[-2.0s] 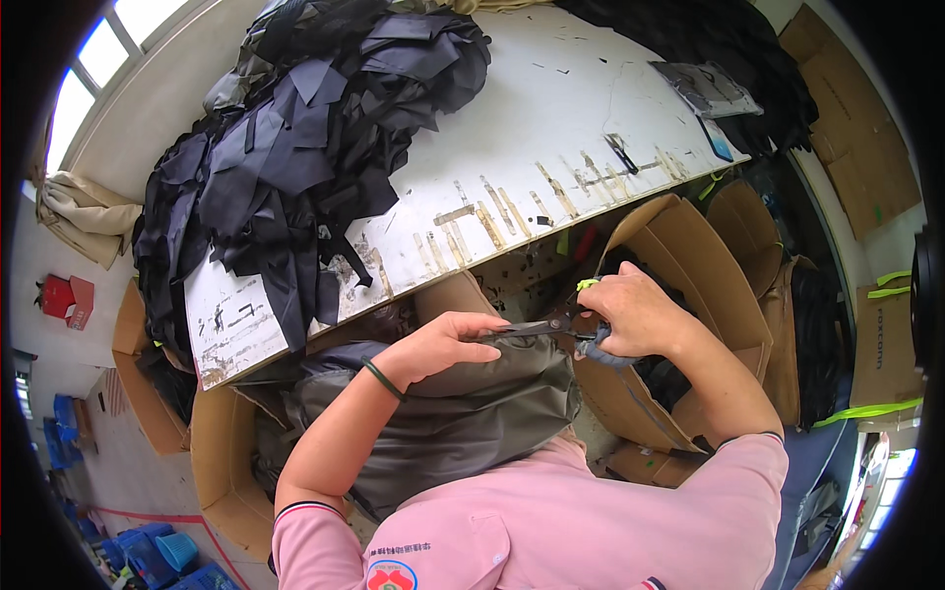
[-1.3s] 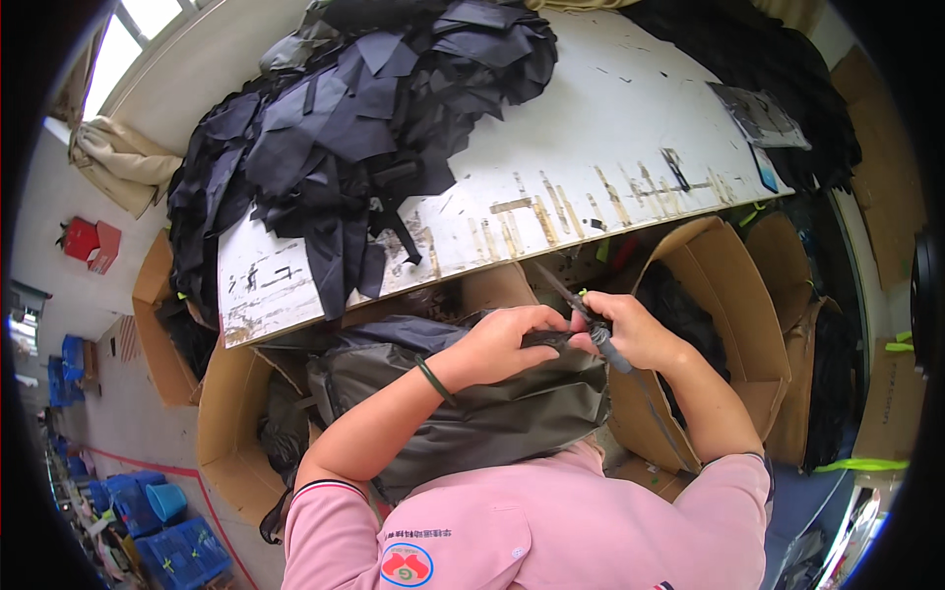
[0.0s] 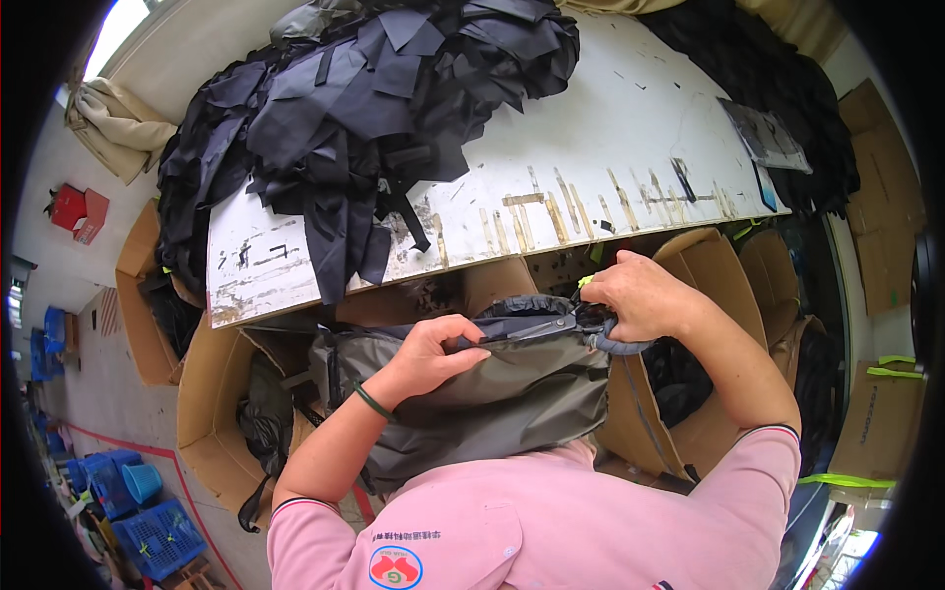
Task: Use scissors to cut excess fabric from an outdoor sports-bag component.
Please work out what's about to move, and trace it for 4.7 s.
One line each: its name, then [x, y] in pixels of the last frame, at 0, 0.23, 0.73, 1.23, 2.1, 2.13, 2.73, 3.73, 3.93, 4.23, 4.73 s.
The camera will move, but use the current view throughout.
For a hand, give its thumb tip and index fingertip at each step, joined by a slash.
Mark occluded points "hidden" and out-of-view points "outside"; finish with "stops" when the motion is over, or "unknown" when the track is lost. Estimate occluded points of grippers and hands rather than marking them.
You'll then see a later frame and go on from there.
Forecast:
scissors with grey-wrapped handles: [573, 324] [573, 326] [561, 328] [553, 329] [606, 296] [601, 291] [385, 328] [384, 335] [385, 331] [441, 244] [468, 224]
olive-grey bag component: [472, 391] [472, 391] [470, 396] [468, 395] [449, 388] [445, 387] [419, 400] [421, 403] [417, 404] [334, 407] [185, 422]
left hand: [487, 355]/[479, 348] [486, 354]/[480, 348] [490, 357]/[483, 350] [490, 357]/[485, 349] [347, 352]/[342, 342] [345, 354]/[341, 343] [329, 371]/[325, 362] [335, 374]/[330, 364] [331, 374]/[327, 364] [214, 421]/[208, 414] [191, 454]/[182, 444]
right hand: [600, 342]/[610, 312] [607, 338]/[614, 315] [595, 338]/[597, 316] [580, 344]/[588, 316] [617, 312]/[622, 293] [613, 312]/[621, 291] [422, 337]/[410, 308] [418, 346]/[415, 321] [417, 348]/[420, 317] [429, 273]/[451, 244] [457, 253]/[474, 240]

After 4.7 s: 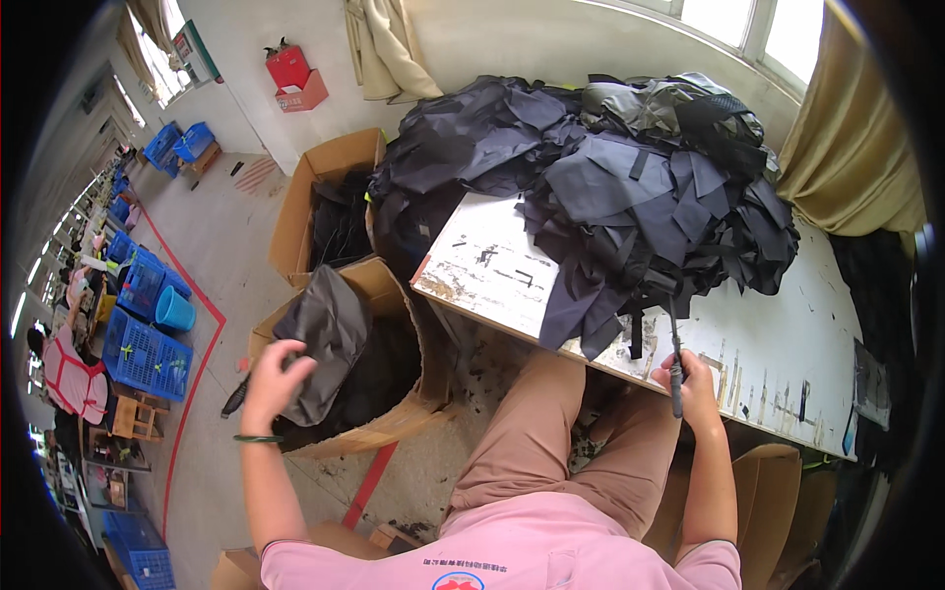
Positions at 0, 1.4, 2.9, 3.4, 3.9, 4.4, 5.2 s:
scissors with grey-wrapped handles: [676, 358] [729, 394] [747, 400] [737, 414] [731, 406] [751, 398] [734, 435]
olive bag component with black mesh straps: [713, 121] [704, 126] [660, 297] [671, 316] [662, 299] [669, 317] hidden
olive-grey bag component: hidden hidden [760, 123] [697, 107] [680, 35] [721, 205] [616, 327]
left hand: [305, 364]/[300, 349] [668, 140]/[669, 89] [745, 187]/[755, 177] [700, 144]/[721, 141] [674, 5]/outside [752, 204]/[766, 175] [701, 147]/[693, 119]
right hand: [657, 374]/[672, 372] [709, 382]/[713, 387] [731, 382]/[727, 385] [718, 389]/[717, 395] [717, 382]/[716, 389] [737, 380]/[733, 382] [734, 396]/[722, 392]

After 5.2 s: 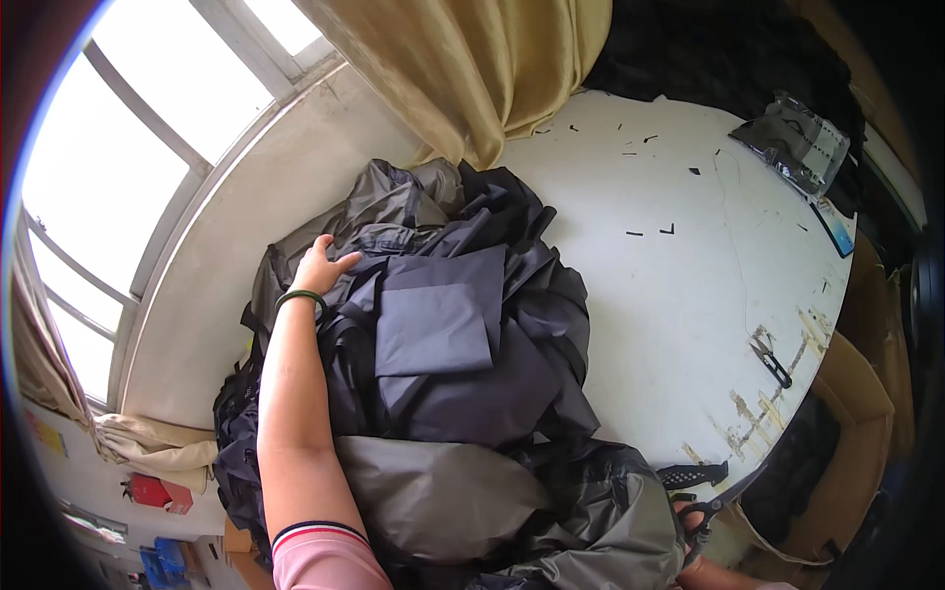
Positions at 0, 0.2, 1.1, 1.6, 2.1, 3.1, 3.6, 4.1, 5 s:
scissors with grey-wrapped handles: [712, 509] [718, 518] [707, 503] [697, 500] [705, 539] [688, 456] [741, 532] outside hidden
olive-grey bag component: [509, 509] [509, 509] [509, 509] [509, 509] [509, 509] [509, 509] [509, 509] [571, 493] [817, 515]
olive-grey bag component: [376, 218] [379, 219] [166, 184] [509, 469] outside stops
olive-grey bag component: [436, 184] [436, 184] [436, 184] [436, 184] [363, 224] [145, 205] [379, 479] outside [350, 487]
left hand: [358, 262]/[327, 238] [365, 282]/[333, 250] [85, 192]/[92, 181] [359, 501]/[354, 458] [446, 212]/[451, 194] unknown
right hand: [677, 468]/[660, 476] [671, 465]/[654, 473] [674, 499]/[656, 502] [675, 503]/[657, 504] [682, 494]/[667, 498] [678, 459]/[668, 464] [692, 557]/[696, 553] outside unknown

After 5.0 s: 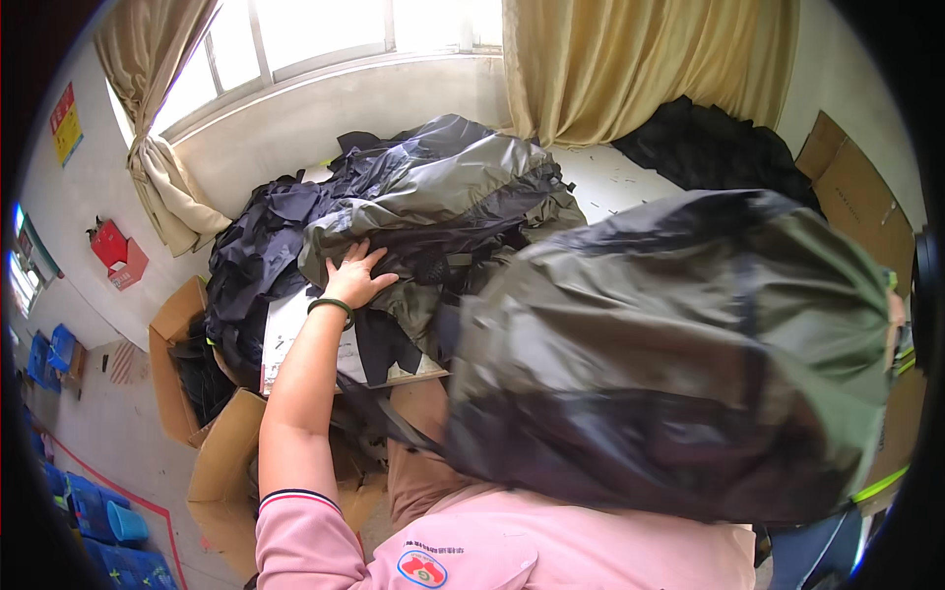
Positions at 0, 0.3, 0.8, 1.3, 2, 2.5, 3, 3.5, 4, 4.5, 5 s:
scissors with grey-wrapped handles: hidden hidden [433, 394] [540, 445] [555, 381] [447, 423] [443, 426] [437, 431] [433, 432] [467, 433] [413, 430]
olive-grey bag component: [672, 354] [793, 371] [487, 463] [451, 475] [467, 477] [472, 496] [469, 494] [466, 492] [467, 492] [455, 486] [451, 491]
olive-grey bag component: [428, 192] [426, 215] stops
left hand: [393, 282]/[380, 253] [394, 289]/[386, 266] [387, 464]/[386, 437] [320, 458]/[311, 438] [383, 449]/[378, 438] [389, 458]/[383, 445] [388, 456]/[383, 443] [391, 457]/[389, 440] [394, 459]/[393, 437] [358, 451]/[351, 432] [355, 452]/[359, 434]
right hand: [815, 349]/[828, 341] [716, 390]/[732, 383] [423, 428]/[431, 415] [537, 451]/[532, 440] [560, 397]/[562, 381] [467, 446]/[470, 412] [463, 450]/[469, 417] [457, 454]/[464, 420] [452, 455]/[458, 422] [470, 443]/[476, 428] [422, 452]/[428, 421]

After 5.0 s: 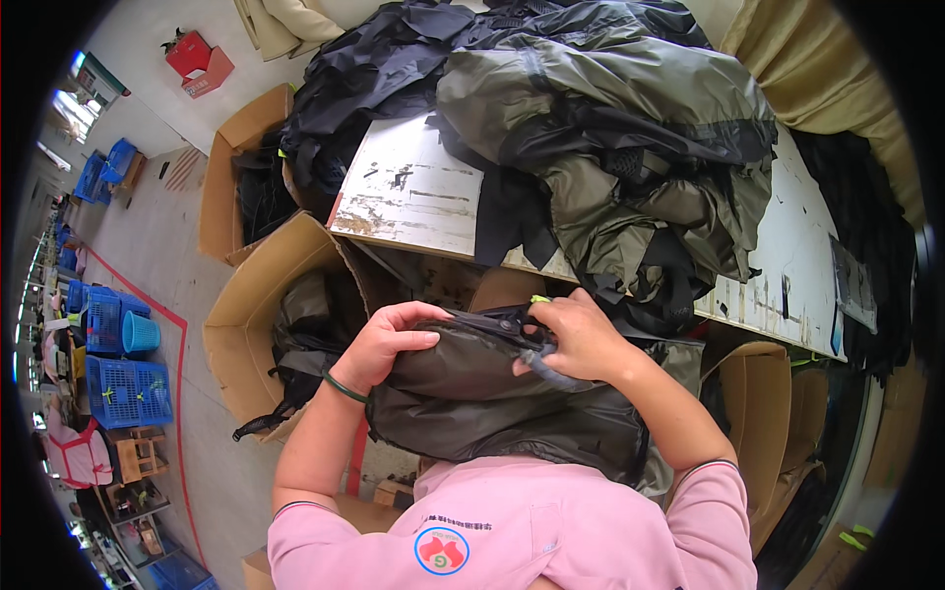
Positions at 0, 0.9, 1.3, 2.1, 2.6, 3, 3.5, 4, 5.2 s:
scissors with grey-wrapped handles: [520, 338] [681, 429] [722, 452] [708, 409] [696, 405] [695, 408] [697, 408] [693, 393] [691, 388]
olive-grey bag component: [502, 398] [479, 132] [576, 371] [612, 410] [598, 412] [596, 415] [595, 416] stops
left hand: [436, 341]/[450, 318] [230, 268]/[231, 204] [382, 293]/[390, 252] [651, 380]/[667, 365] [645, 394]/[661, 381] [644, 397]/[660, 385] [644, 399]/[661, 386] [646, 400]/[660, 388] [651, 405]/[666, 386]

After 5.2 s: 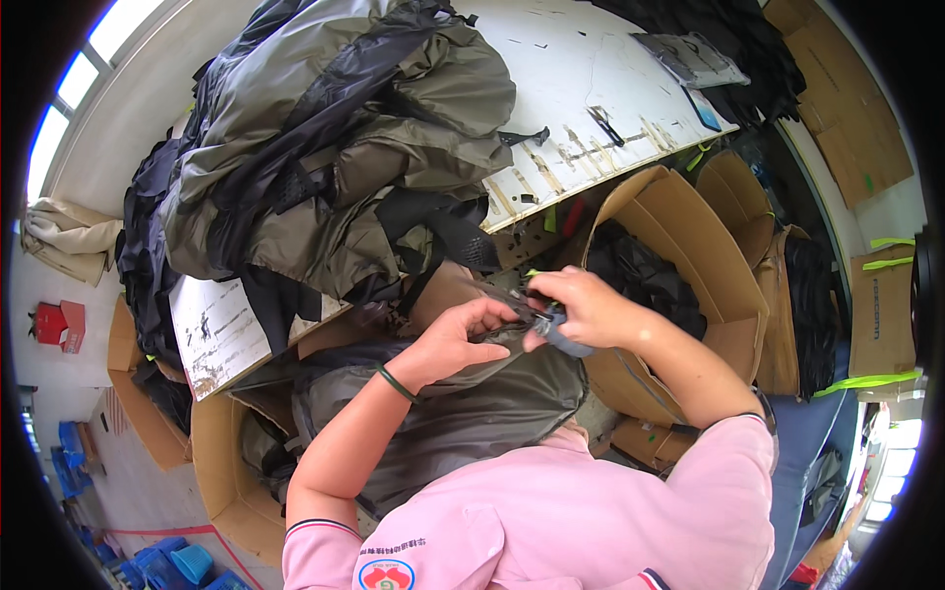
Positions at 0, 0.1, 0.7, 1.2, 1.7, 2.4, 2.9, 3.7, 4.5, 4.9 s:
scissors with grey-wrapped handles: [532, 313] [514, 318] [543, 306] [504, 322] [507, 322] [491, 335] [491, 337] [541, 300] [320, 402] [323, 403]
olive-grey bag component: [455, 413] [452, 413] [441, 410] [441, 412] [441, 412] [444, 416] [443, 418] [429, 405] [394, 440] [384, 447]
left hand: [506, 356]/[513, 325] [493, 354]/[494, 326] [426, 383]/[422, 370] [432, 376]/[429, 368] [432, 374]/[429, 366] [433, 377]/[435, 368] [435, 377]/[434, 370] [308, 399]/[299, 394] [296, 445]/[291, 434] [313, 463]/[300, 443]
right hand: [532, 353]/[542, 314] [512, 349]/[517, 324] [544, 337]/[551, 317] [542, 332]/[534, 299] [538, 338]/[536, 305] [519, 363]/[524, 317] [520, 359]/[522, 319] [561, 310]/[555, 292] [353, 400]/[332, 376] [357, 403]/[332, 373]

